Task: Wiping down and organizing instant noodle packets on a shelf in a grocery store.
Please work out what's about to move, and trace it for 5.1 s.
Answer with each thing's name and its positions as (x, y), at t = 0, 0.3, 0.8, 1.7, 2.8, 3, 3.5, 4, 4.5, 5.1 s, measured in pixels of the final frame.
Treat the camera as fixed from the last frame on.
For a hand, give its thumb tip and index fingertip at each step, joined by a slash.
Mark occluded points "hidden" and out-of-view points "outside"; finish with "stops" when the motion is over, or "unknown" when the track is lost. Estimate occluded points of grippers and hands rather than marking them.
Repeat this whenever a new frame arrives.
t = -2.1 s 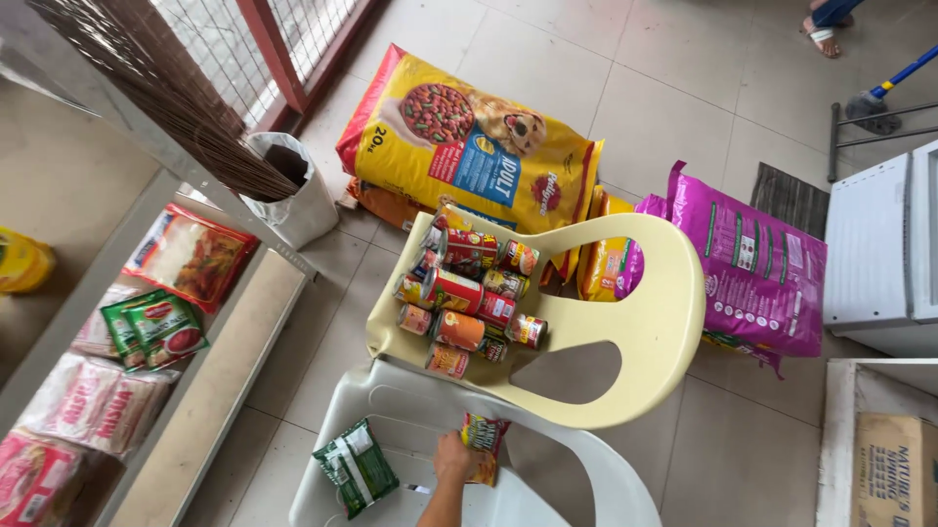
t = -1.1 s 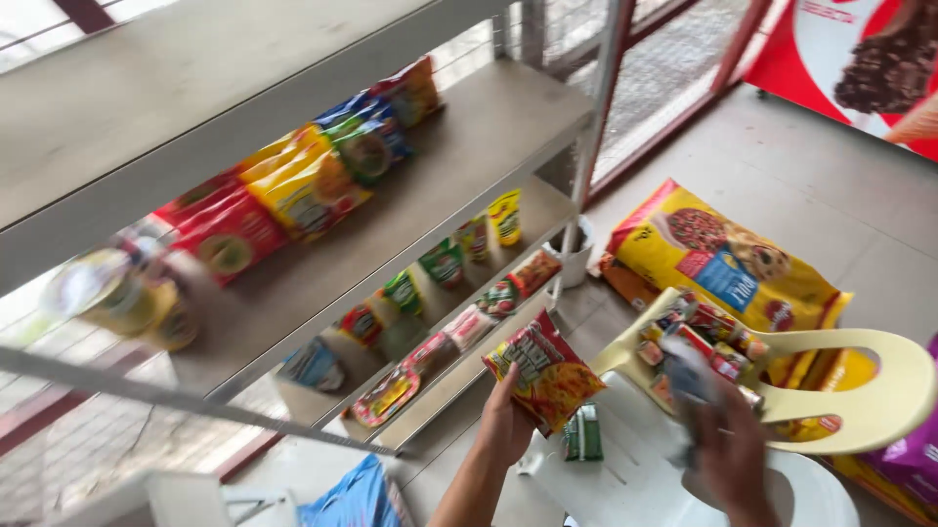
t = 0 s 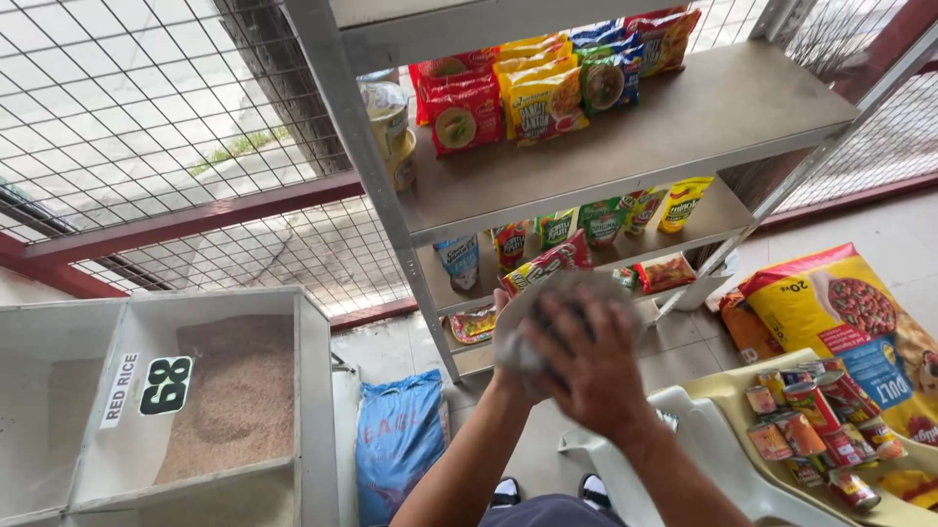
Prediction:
red and yellow instant noodle packet: (539, 272) (544, 274) (574, 266) (541, 241) (533, 287) (548, 251) (538, 243) (532, 248) (499, 243) (508, 236)
round grey cleaning cloth: (561, 325) (598, 307) (592, 335) (593, 287) (586, 283) (562, 321) (567, 310) (536, 330) (532, 316) (543, 306)
left hand: (493, 295)/(558, 284) (525, 296)/(574, 282) (531, 284)/(590, 271) (527, 276)/(559, 260) (482, 277)/(557, 259) (476, 280)/(548, 261) (467, 283)/(545, 261) (441, 283)/(521, 251) (431, 295)/(507, 256) (438, 295)/(512, 255)
right hand: (541, 361)/(539, 310) (582, 333)/(585, 280) (586, 364)/(571, 326) (571, 328)/(564, 282) (572, 309)/(570, 256) (554, 357)/(535, 317) (556, 348)/(533, 303) (535, 359)/(508, 321) (528, 360)/(500, 302) (538, 335)/(519, 287)

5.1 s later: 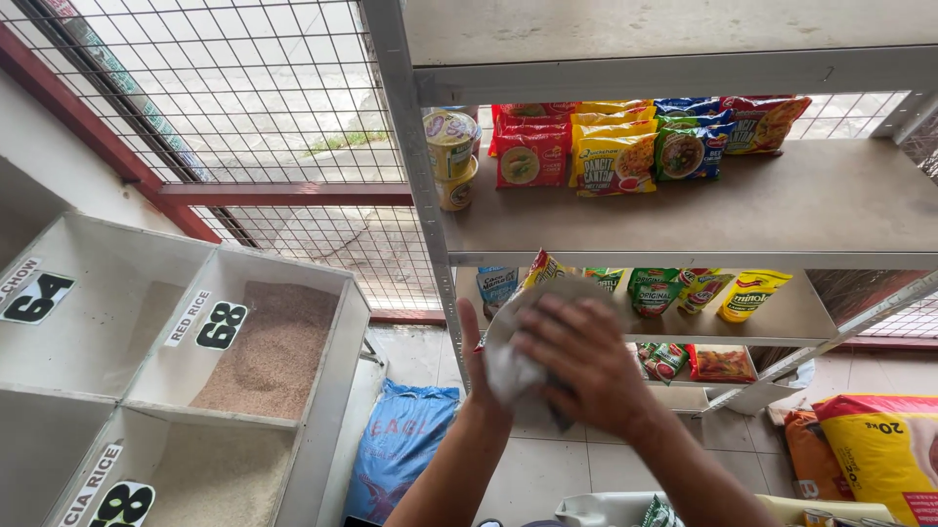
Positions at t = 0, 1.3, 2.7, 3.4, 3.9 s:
red and yellow instant noodle packet: (539, 272) (520, 287) (473, 268) (437, 369) hidden
round grey cleaning cloth: (545, 348) (490, 367) (442, 344) (453, 314) (440, 333)
left hand: (458, 308)/(537, 292) (432, 312)/(497, 304) (390, 299)/(459, 287) (405, 288)/(471, 285) (402, 300)/(463, 291)
right hand: (533, 376)/(526, 323) (484, 411)/(475, 333) (442, 359)/(453, 295) (443, 348)/(453, 285) (425, 355)/(444, 288)

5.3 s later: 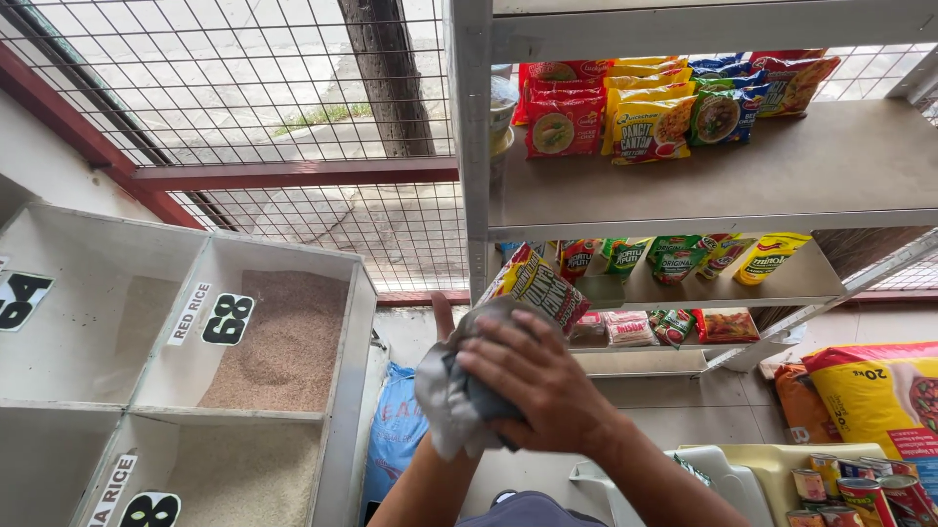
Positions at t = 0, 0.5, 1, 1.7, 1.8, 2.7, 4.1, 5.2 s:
red and yellow instant noodle packet: (536, 293) (599, 293) (595, 342) (590, 415) (616, 425) (606, 423) (595, 394) (592, 315)
round grey cleaning cloth: (478, 381) (555, 371) (625, 381) (668, 395) (683, 378) (659, 377) (662, 364) (634, 396)
left hand: (443, 324)/(487, 306) (489, 315)/(550, 309) (523, 341)/(600, 323) (534, 363)/(622, 342) (538, 370)/(637, 344) (543, 351)/(628, 321) (517, 343)/(620, 315) (521, 333)/(622, 316)
right hand: (487, 413)/(465, 352) (551, 409)/(543, 349) (617, 416)/(620, 348) (654, 438)/(657, 367) (673, 405)/(688, 335) (644, 402)/(662, 326) (653, 383)/(662, 318) (630, 430)/(622, 371)

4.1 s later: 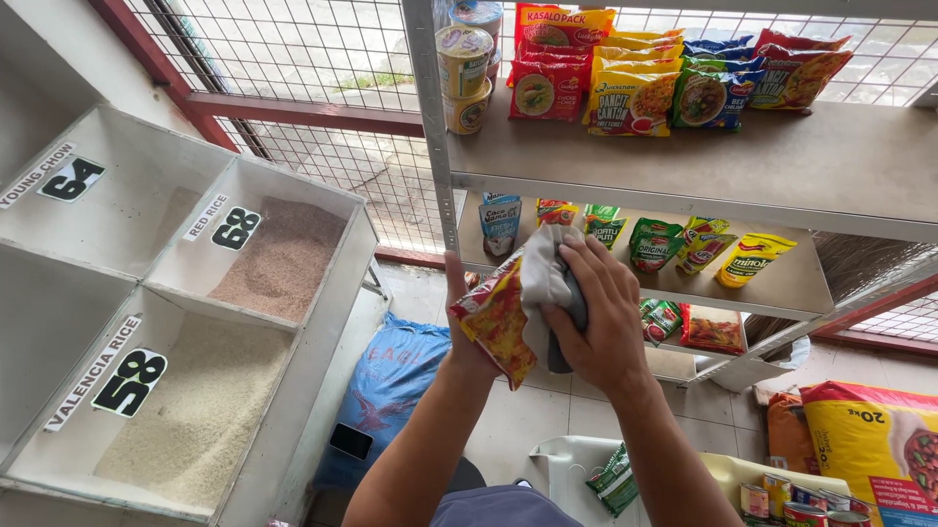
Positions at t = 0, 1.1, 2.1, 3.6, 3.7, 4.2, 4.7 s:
red and yellow instant noodle packet: (498, 315) (511, 243) (485, 272) (502, 277) (499, 281) (499, 312) (476, 308)
round grey cleaning cloth: (554, 293) (517, 313) (523, 309) (536, 328) (548, 329) (565, 300) (539, 308)
left hand: (440, 256)/(537, 249) (444, 247)/(537, 249) (426, 253)/(499, 237) (424, 262)/(523, 246) (423, 264)/(520, 248) (439, 267)/(545, 256) (448, 262)/(539, 249)
right hand: (543, 310)/(562, 251) (511, 345)/(505, 284) (527, 349)/(516, 291) (534, 346)/(535, 298) (535, 354)/(531, 307) (538, 325)/(546, 275) (523, 329)/(529, 278)

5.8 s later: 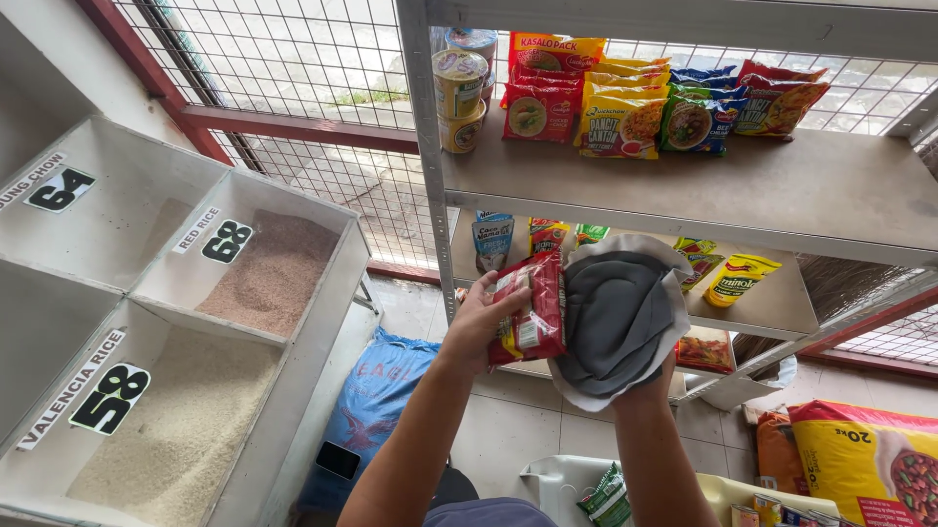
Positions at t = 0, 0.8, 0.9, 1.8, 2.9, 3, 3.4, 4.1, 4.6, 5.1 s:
red and yellow instant noodle packet: (528, 309) (507, 295) (514, 307) hidden (527, 279) (528, 274) (543, 261) (544, 266) (498, 343) (506, 341)
round grey cleaning cloth: (616, 319) (541, 313) (550, 309) (546, 326) (508, 356) (512, 348) (522, 331) (524, 341) (566, 318) (553, 315)
left hand: (524, 289)/(496, 271) (453, 281)/(532, 270) (453, 281)/(540, 271) (471, 274)/(555, 280) (484, 289)/(527, 287) (482, 293)/(521, 292) (481, 324)/(513, 291) (477, 277)/(543, 275) (481, 271)/(555, 273) (484, 272)/(560, 272)
right hand: (641, 321)/(636, 296) (528, 342)/(527, 299) (541, 325)/(545, 283) (521, 342)/(527, 289) (488, 385)/(488, 335) (485, 391)/(475, 345) (492, 373)/(484, 321) (499, 372)/(497, 319) (533, 332)/(540, 280) (528, 329)/(537, 280)

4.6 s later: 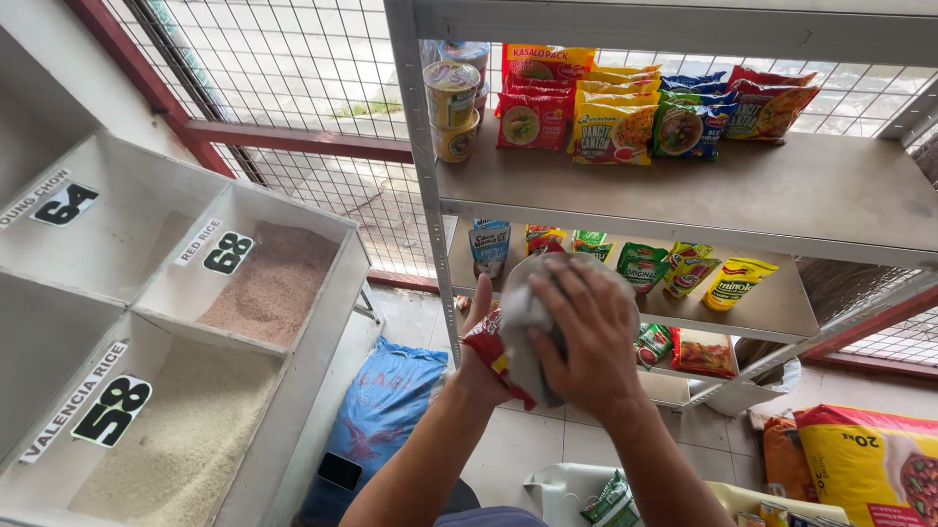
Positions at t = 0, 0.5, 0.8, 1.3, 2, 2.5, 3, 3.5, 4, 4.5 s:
red and yellow instant noodle packet: (492, 348) (500, 346) (555, 256) (514, 344) (513, 306) (491, 321) (495, 306) (513, 302) (506, 304) (530, 295)
round grey cleaning cloth: (557, 322) (545, 320) (532, 331) (554, 321) (528, 375) (520, 349) (505, 377) (524, 369) (515, 372) (506, 368)
left hand: (475, 278)/(547, 278) (477, 278)/(552, 278) (485, 281)/(551, 277) (478, 287)/(555, 286) (440, 297)/(531, 288) (451, 319)/(513, 301) (450, 312)/(505, 295) (451, 319)/(516, 299) (444, 319)/(512, 301) (480, 344)/(517, 326)
right hand: (526, 337)/(531, 285) (521, 334)/(529, 285) (499, 354)/(504, 302) (538, 323)/(549, 276) (513, 397)/(503, 357) (521, 334)/(514, 301) (494, 390)/(491, 347) (516, 382)/(507, 344) (491, 403)/(477, 370) (474, 408)/(460, 368)

